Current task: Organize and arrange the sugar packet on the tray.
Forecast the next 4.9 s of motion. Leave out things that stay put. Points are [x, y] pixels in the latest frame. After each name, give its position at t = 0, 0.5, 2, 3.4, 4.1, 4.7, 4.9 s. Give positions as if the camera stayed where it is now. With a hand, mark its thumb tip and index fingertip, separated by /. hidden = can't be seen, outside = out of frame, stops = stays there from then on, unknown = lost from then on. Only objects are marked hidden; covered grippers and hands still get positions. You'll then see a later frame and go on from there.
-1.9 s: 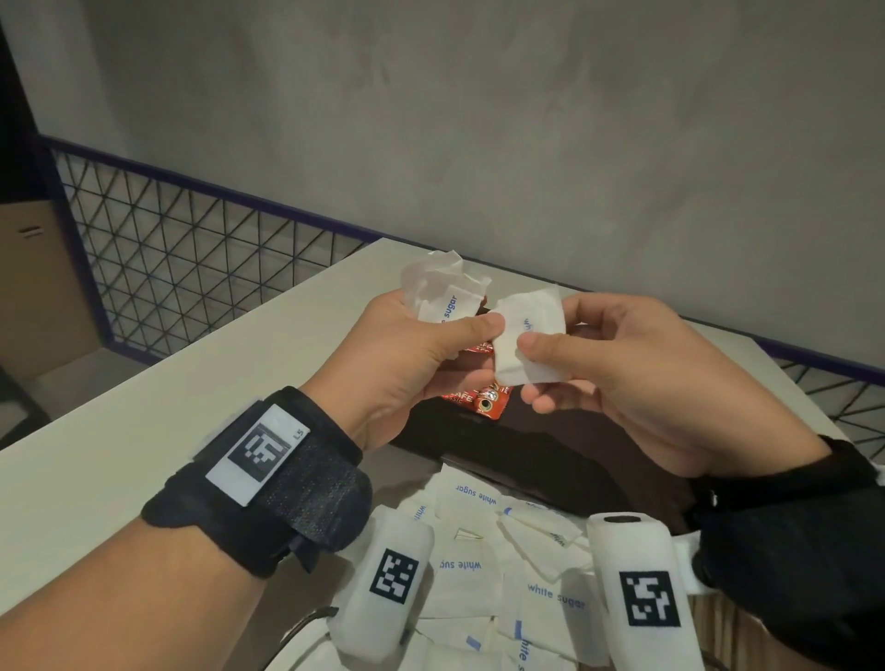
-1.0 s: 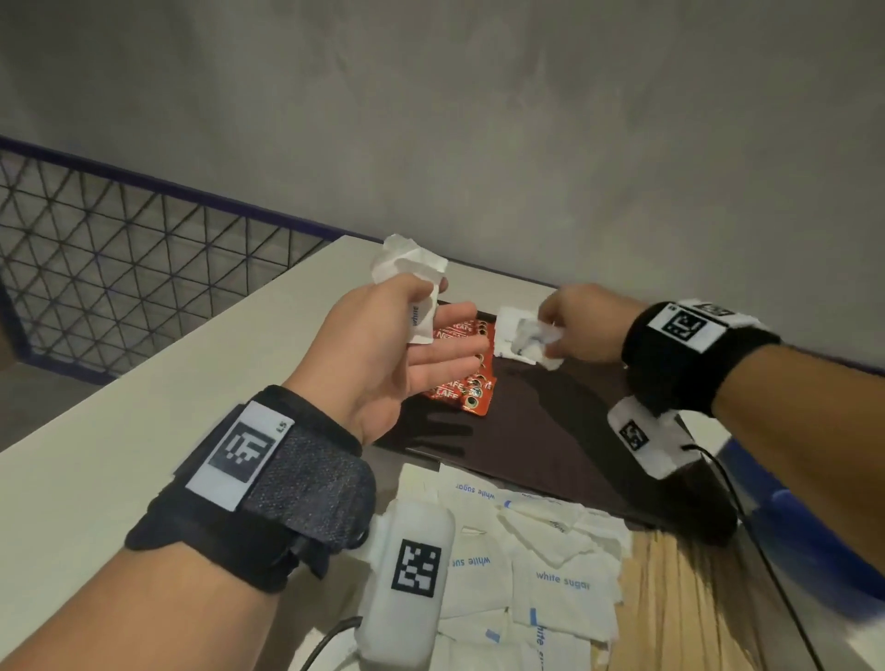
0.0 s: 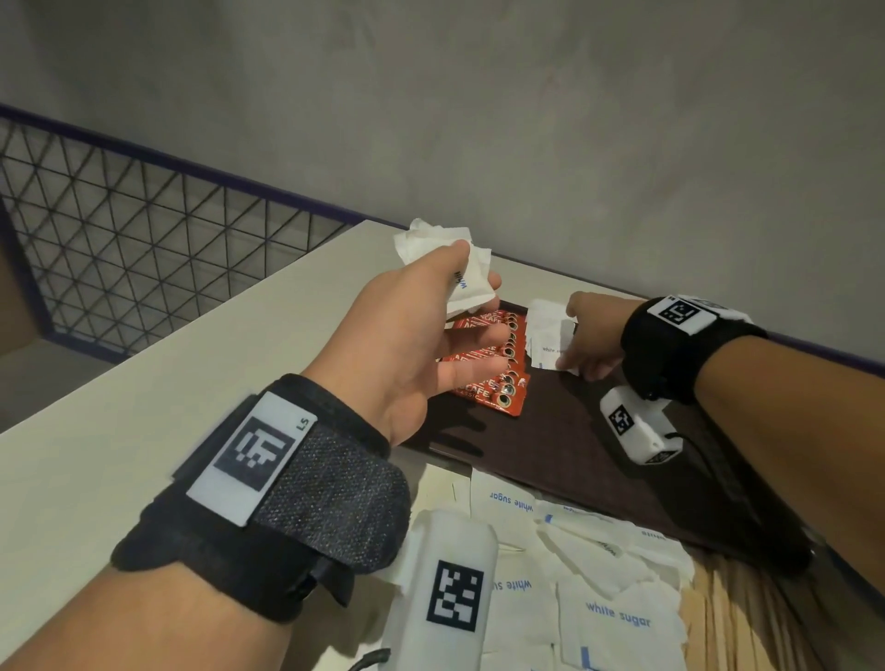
small stack of white sugar packets: [550, 339] [546, 334] hidden hidden hidden [570, 340] [570, 340]
bunch of white sugar packets: [449, 266] [473, 293] [545, 307] [519, 309] [511, 305] [504, 314] [492, 303]
small stack of white sugar packets: hidden hidden [826, 320] [674, 327] [683, 313] [700, 307] [624, 272]
left hand: [464, 248]/[502, 278] [480, 276]/[508, 300] [576, 325]/[571, 326] [572, 329]/[573, 321] [568, 327]/[572, 309] [513, 326]/[529, 312] [476, 292]/[507, 286]
right hand: [562, 368]/[572, 342] [552, 358]/[564, 327] [666, 300]/[669, 262] [577, 340]/[579, 310] [586, 328]/[593, 286] [628, 313]/[633, 318] [595, 271]/[601, 269]

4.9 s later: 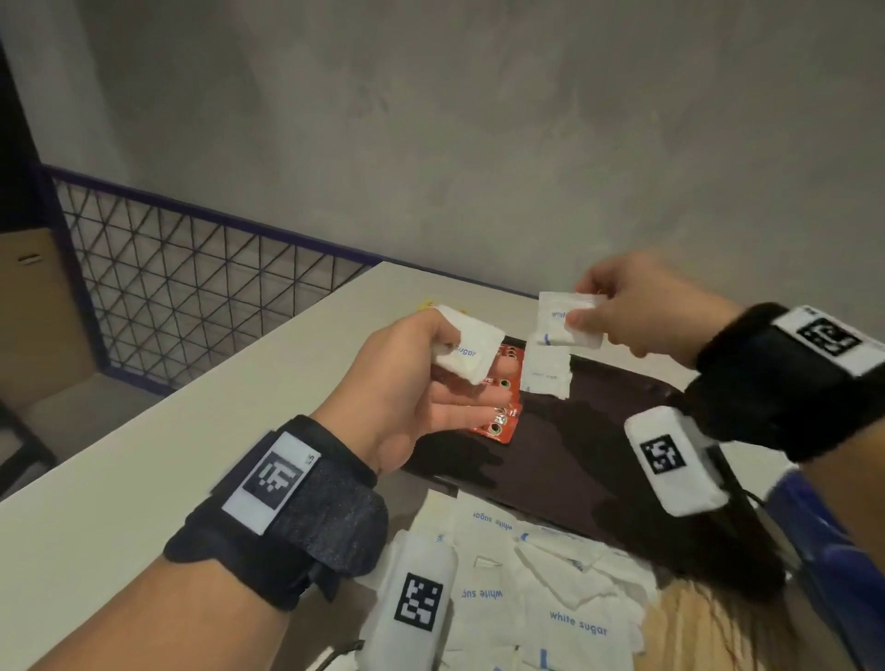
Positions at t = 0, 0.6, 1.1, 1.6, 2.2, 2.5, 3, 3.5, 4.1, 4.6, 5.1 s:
bunch of white sugar packets: [469, 344] [486, 340] [484, 344] [495, 353] [537, 330] [536, 336] [542, 335] [548, 397] [548, 394] [551, 418] [551, 418]
small stack of white sugar packets: [570, 320] [543, 388] [541, 385] [542, 390] [542, 390] [542, 390] [542, 390] hidden hidden hidden hidden
left hand: [454, 336]/[483, 329] [476, 332]/[487, 336] [471, 331]/[482, 335] [467, 342]/[494, 349] [493, 301]/[512, 341] [503, 337]/[500, 332] [494, 348]/[495, 350] [471, 324]/[472, 328] [477, 325]/[472, 326] [487, 329]/[483, 331] [493, 333]/[492, 336]
right hand: [569, 312]/[575, 310] [544, 390]/[557, 369] [541, 407]/[563, 358] [546, 345]/[555, 305] [534, 322]/[534, 323] [534, 335]/[529, 334] [553, 352]/[545, 351] [558, 405]/[556, 395] [542, 401]/[560, 361] outside/[525, 570] [555, 626]/[536, 561]

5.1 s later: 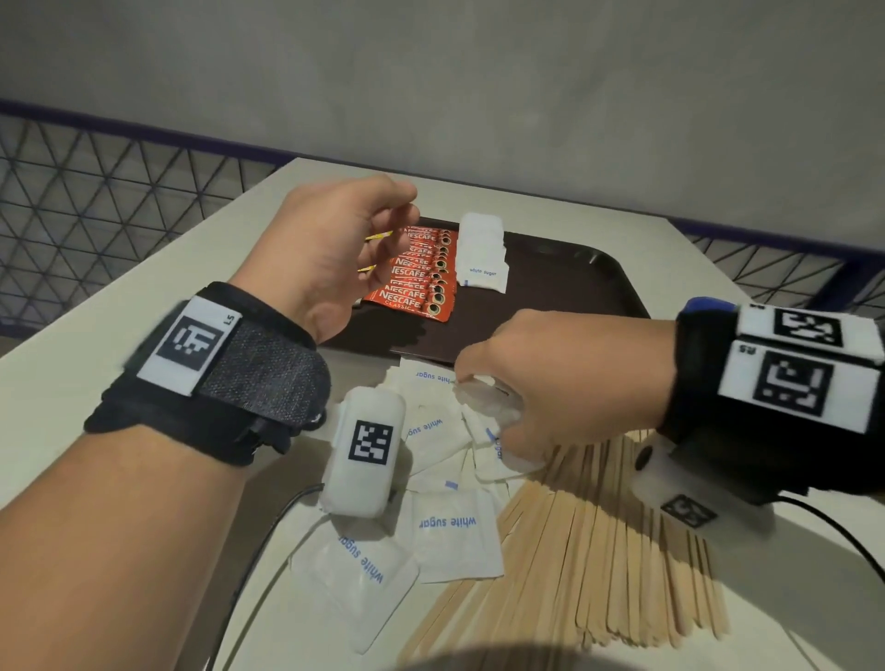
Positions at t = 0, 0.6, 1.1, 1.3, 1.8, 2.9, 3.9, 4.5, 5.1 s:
bunch of white sugar packets: [492, 404] [482, 346] [469, 255] [475, 255] [454, 237] [463, 241] [428, 260] [416, 248] [414, 245]
small stack of white sugar packets: hidden hidden hidden hidden hidden hidden [513, 241] [478, 221] [494, 218]
left hand: [413, 187]/[413, 192] [431, 196]/[428, 203] [484, 229]/[510, 226] [465, 243]/[497, 235] [463, 225]/[475, 206] [452, 223]/[479, 224] [469, 229]/[474, 220] [450, 194]/[468, 200] [457, 210]/[446, 212]
right hand: [497, 445]/[477, 401] [491, 344]/[458, 322] [482, 248]/[469, 229] [489, 256]/[480, 233] [485, 227]/[483, 219] [502, 188]/[496, 216] [488, 239]/[483, 185] [472, 205]/[488, 231] [487, 227]/[483, 227]

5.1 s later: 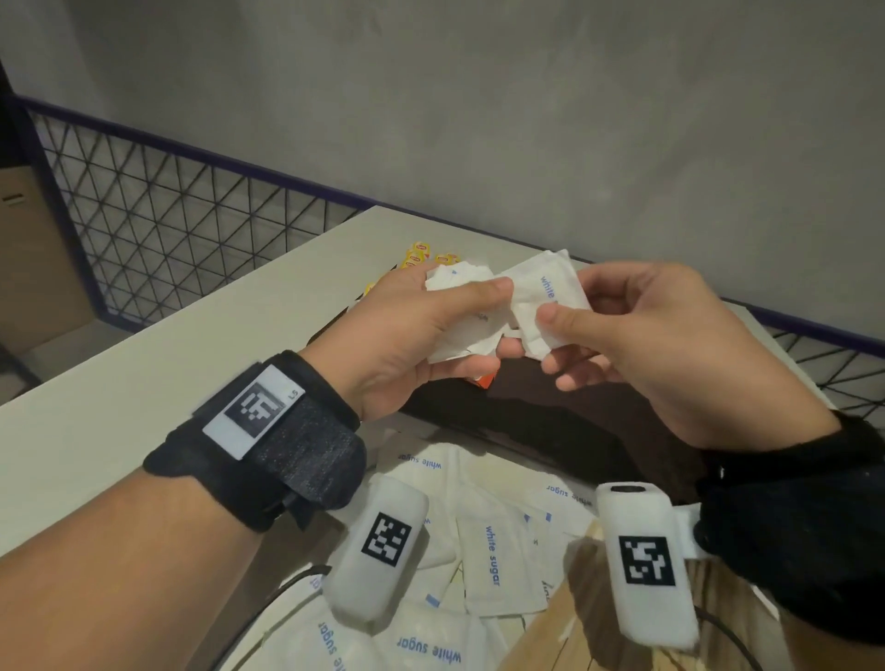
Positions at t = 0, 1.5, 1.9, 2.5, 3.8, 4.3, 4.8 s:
bunch of white sugar packets: [465, 313] [442, 273] [442, 259] [476, 304] [482, 291] [469, 318] [476, 316]
small stack of white sugar packets: [548, 302] [530, 342] [531, 345] stops
white sugar packet: [501, 556] [501, 556] [501, 556] [523, 511] [630, 257] [557, 267] [542, 289]
left hand: [511, 290]/[500, 287] [437, 262]/[454, 253] [430, 261]/[455, 241] [489, 303]/[491, 295] [521, 302]/[516, 291] [515, 305]/[526, 294] [515, 320]/[526, 289]
right hand: [539, 310]/[535, 309] [511, 358]/[551, 353] [485, 378]/[497, 392] [490, 520]/[472, 448] [637, 251]/[611, 253] [564, 264]/[519, 281] [538, 285]/[527, 286]

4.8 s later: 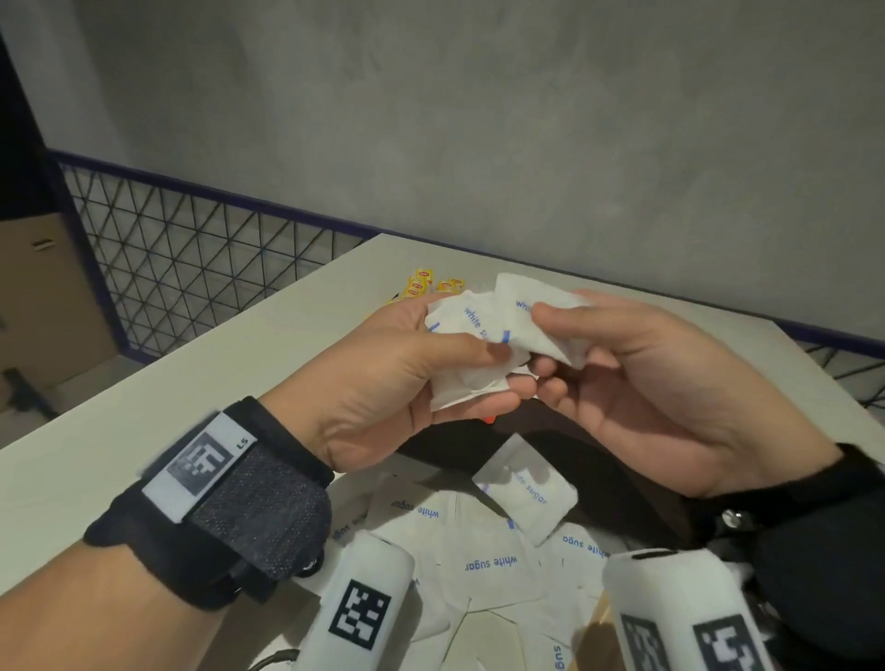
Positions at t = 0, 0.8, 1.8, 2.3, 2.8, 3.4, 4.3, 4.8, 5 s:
bunch of white sugar packets: [470, 349] [441, 324] [459, 338] [429, 316] [435, 311] [443, 318] [472, 328] [469, 322] [465, 316]
white sugar packet: [539, 318] [519, 491] [513, 349] [543, 393] [545, 391] [533, 396] [525, 407] stops
white sugar packet: [492, 560] [492, 560] [492, 560] [492, 560] [492, 560] [492, 560] [520, 541] [580, 294] [547, 326]
left hand: [511, 353]/[524, 318] [444, 336]/[448, 290] [500, 347]/[505, 323] [440, 310]/[440, 291] [447, 305]/[447, 284] [444, 321]/[451, 291] [496, 326]/[503, 320] [502, 316]/[519, 304] [495, 307]/[517, 294]
right hand: [535, 314]/[523, 315] [504, 489]/[508, 483] [509, 333]/[510, 334] [553, 390]/[545, 381] [541, 380]/[553, 360] [542, 375]/[554, 325] [508, 546]/[487, 508] [607, 316]/[637, 261] [561, 341]/[548, 265]

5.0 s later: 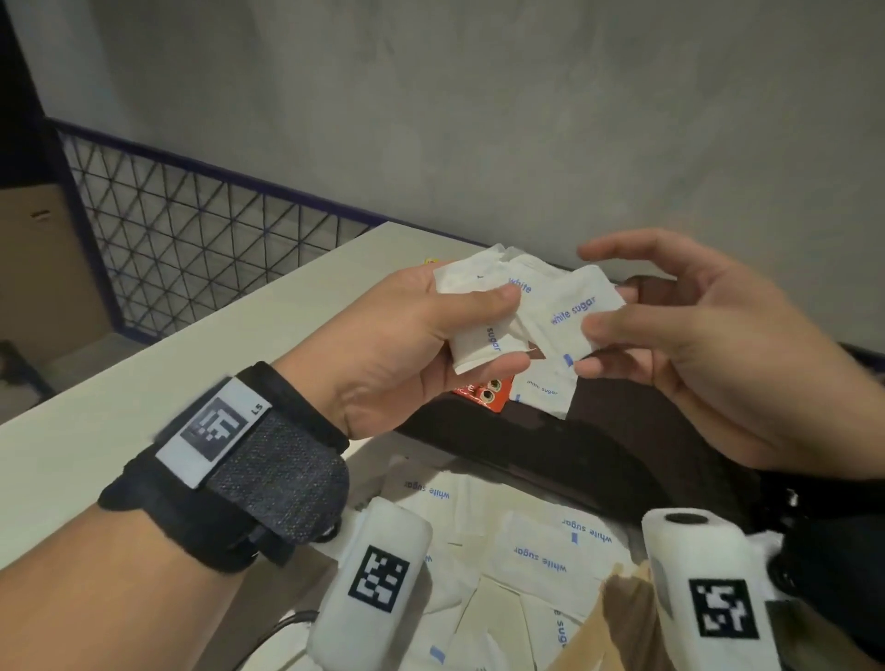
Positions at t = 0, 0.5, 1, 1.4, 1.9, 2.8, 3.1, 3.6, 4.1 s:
bunch of white sugar packets: [487, 304] [493, 321] [496, 330] [455, 305] [440, 286] [484, 299] [502, 298] [502, 294] [502, 288]
white sugar packet: [573, 315] [570, 324] [560, 332] [582, 318] [545, 398] [527, 396] stops
left hand: [519, 296]/[538, 285] [544, 352]/[553, 309] [531, 319]/[543, 308] [468, 324]/[474, 281] [449, 307]/[449, 258] [472, 311]/[483, 288] [510, 310]/[502, 284] [479, 299]/[492, 291] [494, 308]/[503, 283]
right hand: [580, 332]/[572, 258] [570, 315]/[571, 317] [560, 346]/[556, 345] [584, 319]/[597, 313] [550, 395]/[565, 386] [551, 351]/[558, 328] [486, 280]/[484, 298] [554, 247]/[557, 236] [529, 304]/[516, 300]

